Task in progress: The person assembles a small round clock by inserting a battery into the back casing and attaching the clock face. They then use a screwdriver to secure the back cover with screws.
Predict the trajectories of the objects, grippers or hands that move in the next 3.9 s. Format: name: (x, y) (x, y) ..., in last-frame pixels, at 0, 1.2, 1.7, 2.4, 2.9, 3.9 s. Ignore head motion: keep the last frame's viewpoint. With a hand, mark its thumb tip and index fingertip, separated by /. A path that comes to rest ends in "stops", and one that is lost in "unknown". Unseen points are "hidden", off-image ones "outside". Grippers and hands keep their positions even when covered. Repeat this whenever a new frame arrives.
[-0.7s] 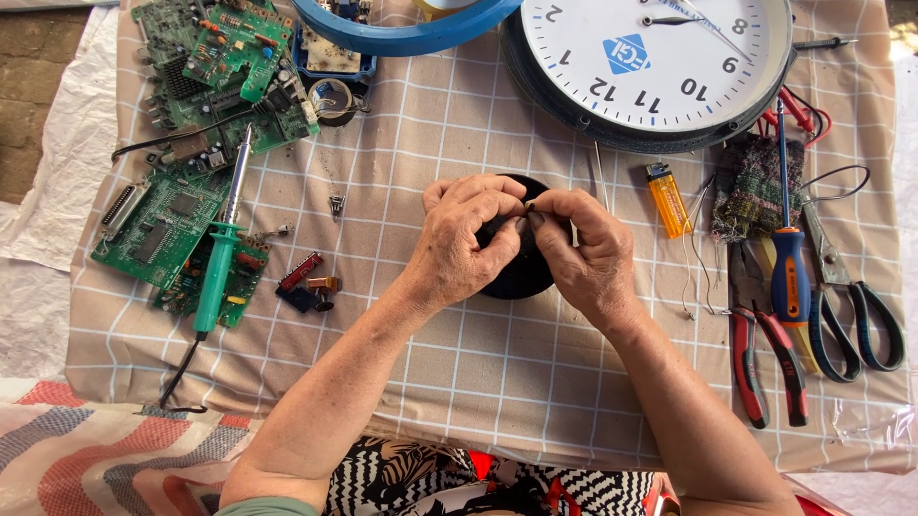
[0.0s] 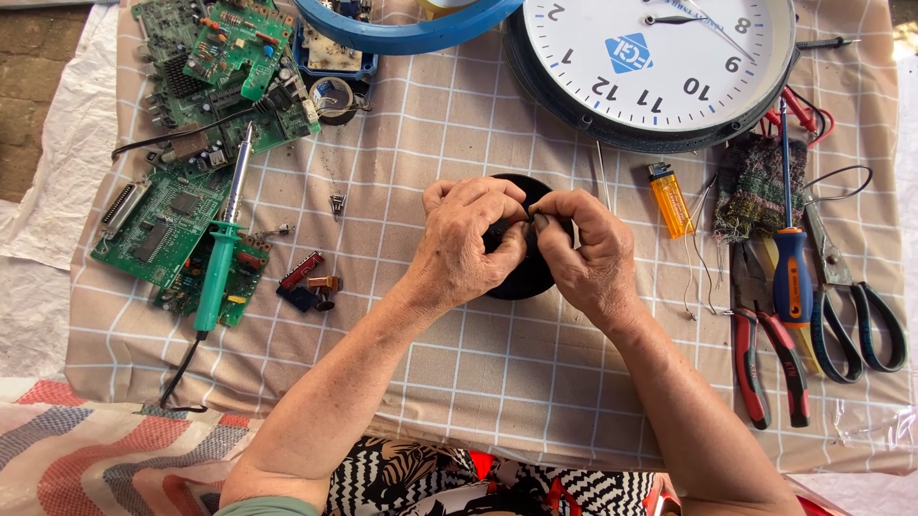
left hand: (521, 225)/(521, 224) (518, 222)/(516, 222) (519, 221)/(517, 220) (512, 211)/(513, 209) (515, 211)/(516, 213) (505, 217)/(514, 214)

